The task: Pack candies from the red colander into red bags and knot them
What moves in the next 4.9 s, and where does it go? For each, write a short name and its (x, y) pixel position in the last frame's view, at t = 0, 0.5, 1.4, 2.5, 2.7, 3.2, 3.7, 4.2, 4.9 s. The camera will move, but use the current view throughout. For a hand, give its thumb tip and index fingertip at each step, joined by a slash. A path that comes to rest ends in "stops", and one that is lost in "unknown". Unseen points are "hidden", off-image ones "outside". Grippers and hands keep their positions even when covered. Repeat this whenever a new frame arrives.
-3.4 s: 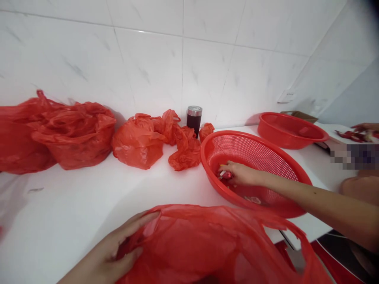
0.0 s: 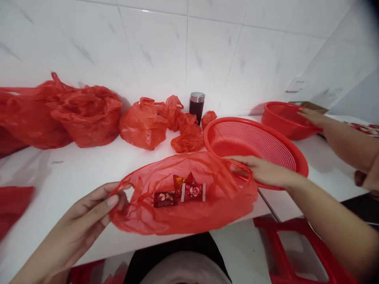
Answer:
red plastic bag with candies: (187, 196) (188, 202) (164, 203) (144, 167) (126, 181) (122, 190) (145, 178) (145, 178) (161, 175)
dark red wrapped candy: (165, 199) (165, 199) (143, 210) hidden hidden hidden hidden hidden hidden
left hand: (119, 194)/(123, 190) (121, 208)/(127, 198) (88, 187)/(104, 152) unknown
right hand: (232, 169)/(220, 159) (228, 160)/(231, 157) (220, 176)/(216, 168) (188, 57)/(182, 49) (71, 57)/(68, 48) (117, 138)/(113, 126) (140, 139)/(139, 135) (144, 139)/(150, 139) (198, 142)/(196, 140)

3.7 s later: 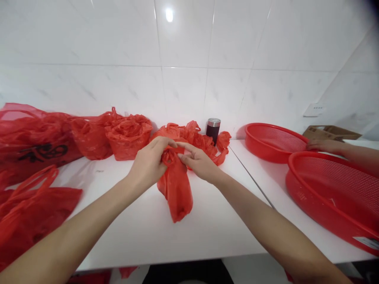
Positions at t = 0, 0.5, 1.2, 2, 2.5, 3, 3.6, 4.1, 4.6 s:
red plastic bag with candies: (176, 188) (178, 188) (184, 189) (182, 192) (182, 193) (179, 196) (175, 191) (184, 194) (88, 211)
left hand: (165, 157)/(175, 150) (167, 162)/(178, 153) (157, 179)/(160, 189) (168, 170)/(169, 174) (171, 166)/(173, 172) (163, 171)/(164, 175) (152, 170)/(149, 180) (177, 181)/(176, 184) (87, 192)/(80, 195)
right hand: (176, 156)/(173, 153) (180, 157)/(184, 157) (216, 162)/(214, 160) (201, 189)/(198, 190) (198, 190)/(196, 188) (200, 191)/(199, 191) (201, 178)/(203, 178) (207, 156)/(207, 154) (212, 165)/(212, 165)

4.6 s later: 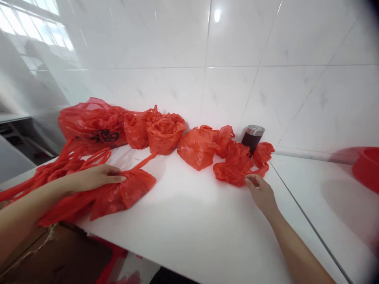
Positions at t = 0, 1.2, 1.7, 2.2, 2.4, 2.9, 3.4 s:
red plastic bag with candies: (126, 192) (104, 190) stops
knotted red candy bag: hidden (45, 189) (45, 189) (47, 190) (47, 188) (52, 190) outside
left hand: (128, 177)/(123, 177) (58, 164)/(49, 170) (44, 166)/(36, 166) (62, 174)/(57, 172) (53, 172)/(52, 175) (55, 174)/(56, 169) outside
right hand: (247, 179)/(246, 180) (182, 199)/(179, 196) (89, 231)/(87, 232) (76, 236)/(57, 232) (64, 250)/(31, 248) (66, 248)/(38, 248) (65, 247)/(36, 248)

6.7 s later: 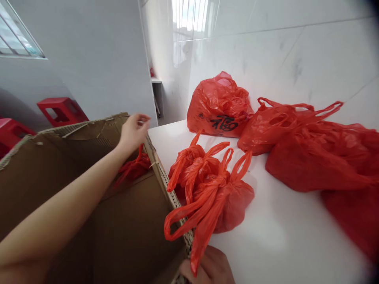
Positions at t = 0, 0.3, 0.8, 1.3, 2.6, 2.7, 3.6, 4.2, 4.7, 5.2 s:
knotted red candy bag: (187, 165) (184, 165) (122, 136) (141, 190) (142, 182) (139, 182) (144, 178) stops
knotted red candy bag: (200, 177) (200, 177) (200, 177) (200, 177) (200, 177) (200, 177) (200, 177) (135, 115) (141, 153) (147, 187)
left hand: (150, 125)/(150, 123) (191, 151)/(186, 152) (118, 127)/(119, 127) (141, 173)/(140, 171) (142, 191)/(141, 186) (141, 178)/(140, 175) (173, 140)/(170, 137) (121, 113)/(126, 111) unknown
right hand: (192, 268)/(187, 276) (192, 274)/(185, 277) (198, 281)/(187, 281) (192, 273)/(184, 276) (193, 268)/(187, 276) (192, 268)/(186, 276) (195, 274)/(186, 277) (195, 282)/(183, 280) (195, 281)/(183, 278) outside/(184, 279)

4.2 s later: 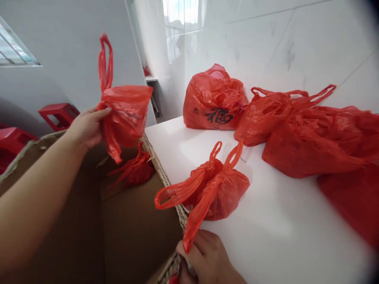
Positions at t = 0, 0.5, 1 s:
knotted red candy bag: (126, 113) (135, 147) (145, 180)

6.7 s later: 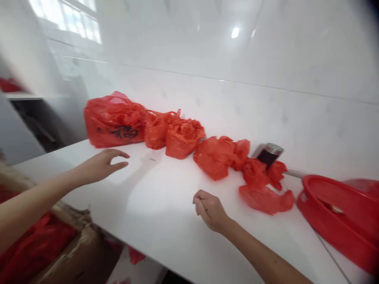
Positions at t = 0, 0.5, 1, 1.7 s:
empty red plastic bag: (265, 200) (252, 198) (232, 212) (240, 219)
left hand: (127, 162)/(127, 157) (213, 177)/(210, 173) (231, 196)/(231, 198) (251, 214)/(256, 215)
right hand: (197, 201)/(199, 215) (258, 210)/(254, 201) (267, 213)/(266, 212) (296, 223)/(284, 220)

